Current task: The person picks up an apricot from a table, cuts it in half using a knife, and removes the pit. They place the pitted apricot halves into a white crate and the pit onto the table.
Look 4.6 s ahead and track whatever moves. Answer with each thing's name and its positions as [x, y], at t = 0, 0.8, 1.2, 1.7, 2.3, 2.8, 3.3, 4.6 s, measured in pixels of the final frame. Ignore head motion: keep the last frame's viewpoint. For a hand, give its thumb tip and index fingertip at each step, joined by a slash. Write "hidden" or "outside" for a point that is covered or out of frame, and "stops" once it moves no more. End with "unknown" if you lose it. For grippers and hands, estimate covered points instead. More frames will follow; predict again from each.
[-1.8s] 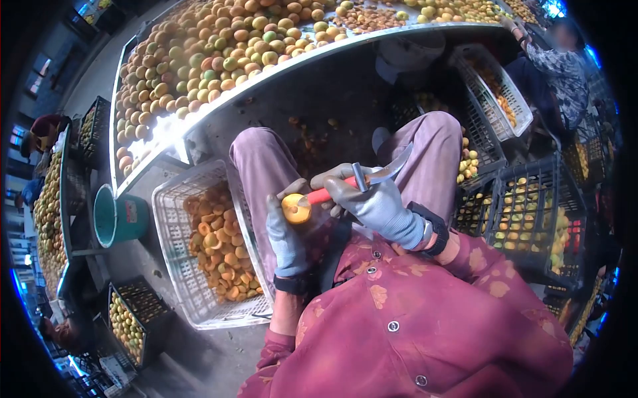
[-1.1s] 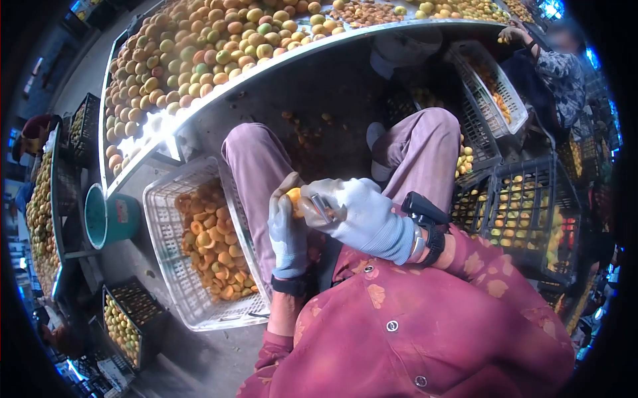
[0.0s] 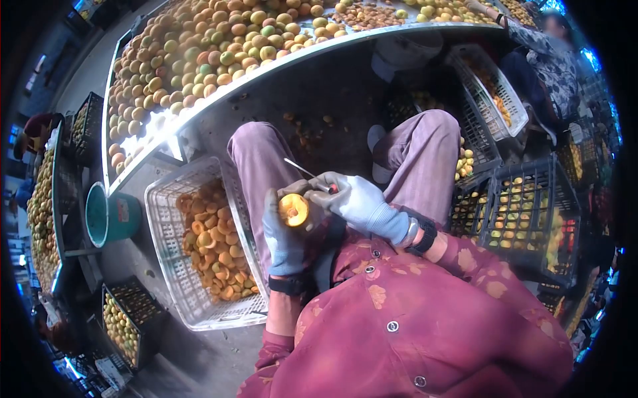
red-handled curved knife: [317, 179] [305, 208] [304, 183] [301, 181] [328, 131] [318, 150] [335, 201] [352, 175]
yellow-orange apricot: [293, 210] [298, 215] [297, 209] [298, 208] [295, 220] [295, 219] [301, 220] [305, 224]
left hand: [269, 191]/[301, 184] [277, 187]/[305, 194] [277, 186]/[306, 190] [268, 193]/[309, 196] [262, 202]/[301, 188] [291, 207]/[297, 190] [284, 203]/[297, 196] [280, 197]/[309, 195]
right hand: [311, 194]/[316, 191] [305, 229]/[292, 199] [302, 201]/[297, 195] [299, 197]/[305, 191] [303, 154]/[299, 148] [290, 154]/[287, 157] [301, 203]/[304, 192] [329, 177]/[326, 181]

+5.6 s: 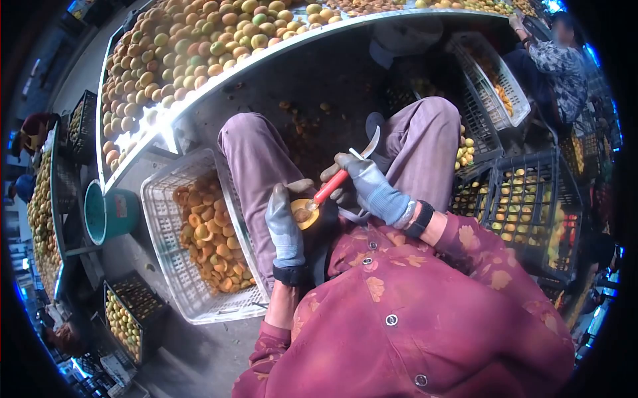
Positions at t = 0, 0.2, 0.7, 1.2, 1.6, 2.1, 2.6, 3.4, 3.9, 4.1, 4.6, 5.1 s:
red-handled curved knife: [347, 170] [343, 175] [333, 176] [310, 205] [300, 167] [393, 19] [443, 85] [444, 94] [447, 94] [446, 96] [446, 95] [425, 119]
yellow-orange apricot: [303, 213] [302, 212] [299, 215] [285, 214] [280, 175] hidden hidden hidden hidden hidden hidden hidden
red-blushed apricot: hidden hidden hidden hidden hidden hidden [194, 48] [194, 48] [195, 48] [194, 49] [201, 43] [225, 52]
left hand: [276, 188]/[303, 186] [277, 186]/[303, 185] [271, 185]/[302, 191] [262, 182]/[294, 183] [253, 156]/[273, 155] [189, 229]/[188, 231] [175, 110]/[178, 100] [188, 48]/[186, 42] [195, 47]/[191, 43] [196, 46]/[189, 41] [204, 34]/[198, 30] [228, 57]/[219, 31]
right hand: [340, 155]/[331, 169] [339, 157]/[331, 169] [326, 158]/[317, 171] [302, 208]/[308, 197] [284, 176]/[285, 162] outside/[374, 4] [432, 67]/[416, 73] [438, 84]/[427, 85] [440, 86]/[428, 84] [440, 88]/[428, 86] [442, 82]/[429, 83] [415, 99]/[398, 99]

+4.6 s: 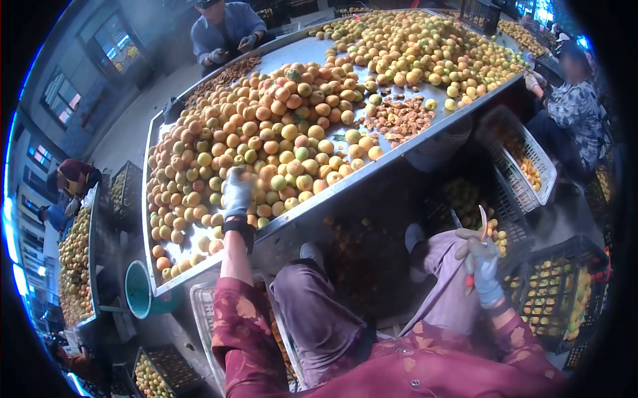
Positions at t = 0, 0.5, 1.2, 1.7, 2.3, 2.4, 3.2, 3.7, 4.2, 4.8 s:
red-handled curved knife: [477, 249] [454, 287] [396, 336] [392, 343] [392, 346] [393, 349] [393, 357] [398, 359] [399, 356] [394, 355]
red-blushed apricot: [247, 181] [282, 248] [342, 325] [357, 351] [356, 360] [359, 360] [367, 367] [375, 370] [377, 368] [370, 356]
left hand: [250, 172]/[243, 165] [287, 258]/[272, 218] [351, 331]/[336, 300] [369, 360]/[362, 323] [367, 365]/[366, 340] [371, 366]/[370, 341] [378, 371]/[382, 350] [386, 375]/[389, 355] [388, 374]/[391, 355] [380, 364]/[382, 332]
right hand: [474, 238]/[463, 235] [447, 274]/[434, 267] [407, 356]/[398, 338] [404, 354]/[401, 338] [404, 352]/[398, 344] [404, 357]/[398, 349] [401, 364]/[406, 353] [406, 365]/[410, 356] [405, 364]/[404, 354] [387, 369]/[390, 371]

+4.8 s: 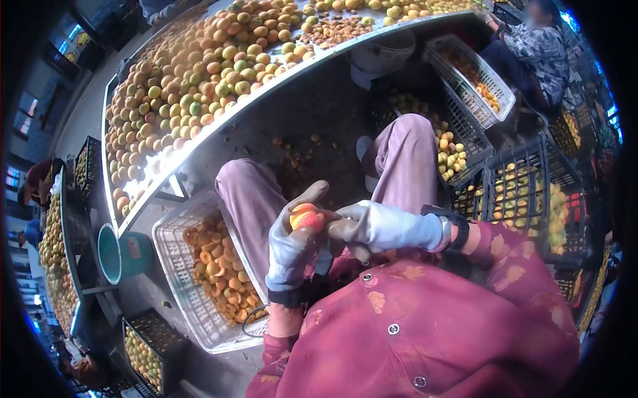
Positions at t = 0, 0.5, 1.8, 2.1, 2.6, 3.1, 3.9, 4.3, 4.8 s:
red-handled curved knife: [334, 215] [320, 201] [330, 200] [316, 175] [326, 173] [336, 186] [287, 169] [300, 186] [302, 190]
red-blushed apricot: [306, 218] [304, 207] [296, 208] [309, 215] [316, 210] [275, 217] [279, 217] stops
left hand: [317, 222]/[317, 191] [308, 207]/[304, 185] [301, 204]/[303, 185] [323, 212]/[302, 176] [324, 216]/[306, 194] [262, 225]/[275, 191] [284, 221]/[274, 198] [279, 222]/[277, 198] [279, 220]/[278, 202]
right hand: [328, 230]/[337, 244] [324, 213]/[332, 215] [331, 222]/[338, 212] [309, 198]/[313, 186] [317, 188]/[314, 190] [326, 157]/[305, 179] [262, 178]/[263, 177] [276, 201]/[272, 186] [280, 203]/[273, 189]

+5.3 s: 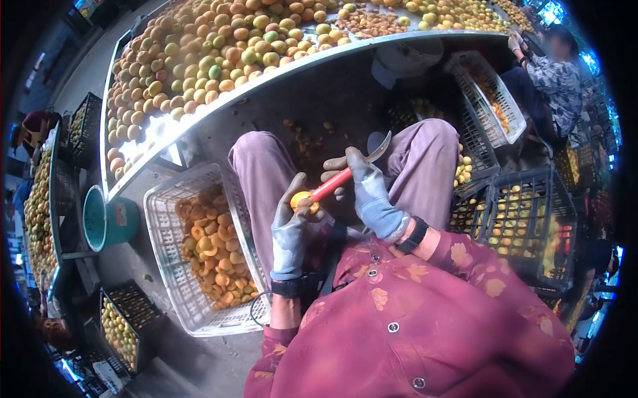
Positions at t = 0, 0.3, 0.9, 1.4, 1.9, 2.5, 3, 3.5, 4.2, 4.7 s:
red-handled curved knife: [349, 173] [349, 175] [330, 172] [342, 153] [402, 24] [446, 125] [442, 122] [447, 130] [415, 161] [369, 160]
red-blushed apricot: [304, 203] [304, 208] [317, 215] [327, 197] hidden hidden hidden hidden hidden hidden
pale yellow apricot: hidden hidden hidden hidden hidden hidden hidden hidden [221, 93] [303, 159]
left hand: [306, 201]/[300, 182] [305, 204]/[306, 189] [306, 194]/[318, 193] [316, 172]/[329, 175] [198, 241]/[186, 236] [154, 153]/[156, 144] [158, 94]/[155, 100] [163, 95]/[155, 99] [238, 107]/[226, 96] [311, 157]/[294, 133]
right hand: [350, 149]/[331, 164] [353, 150]/[334, 165] [324, 198]/[322, 177] [333, 174]/[328, 161] [395, 7]/[394, 4] [440, 103]/[424, 111] [436, 100]/[422, 110] [443, 111]/[428, 116] [405, 157]/[390, 148] [378, 181]/[373, 173]

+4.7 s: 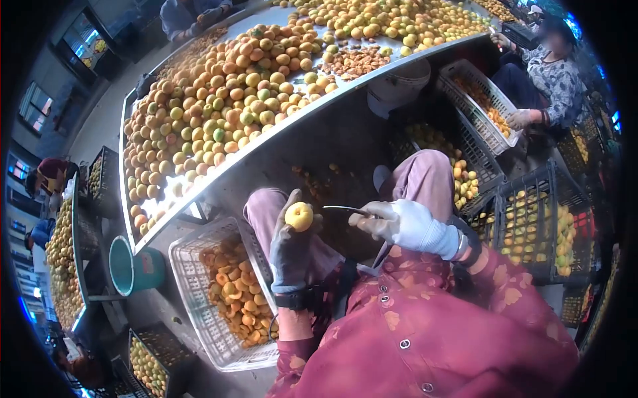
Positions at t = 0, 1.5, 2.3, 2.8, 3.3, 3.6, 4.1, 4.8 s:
red-handled curved knife: [355, 211] [337, 229] [341, 232] [333, 227] [329, 228] [332, 233] [329, 229] [335, 234]
pale yellow apricot: [299, 216] [312, 237] [302, 236] [296, 232] [302, 231] [304, 230] [304, 224] [314, 228]
left hand: [304, 216]/[291, 193] [311, 242]/[316, 212] [293, 242]/[306, 211] [280, 232]/[294, 207] [307, 233]/[303, 209] [305, 234]/[307, 211] [299, 228]/[309, 206] [319, 226]/[315, 209]
right hand: [363, 229]/[361, 220] [346, 238]/[357, 252] [346, 234]/[352, 258] [337, 234]/[341, 242] [337, 242]/[345, 234] [334, 245]/[347, 240] [327, 238]/[340, 235] [337, 246]/[342, 237]

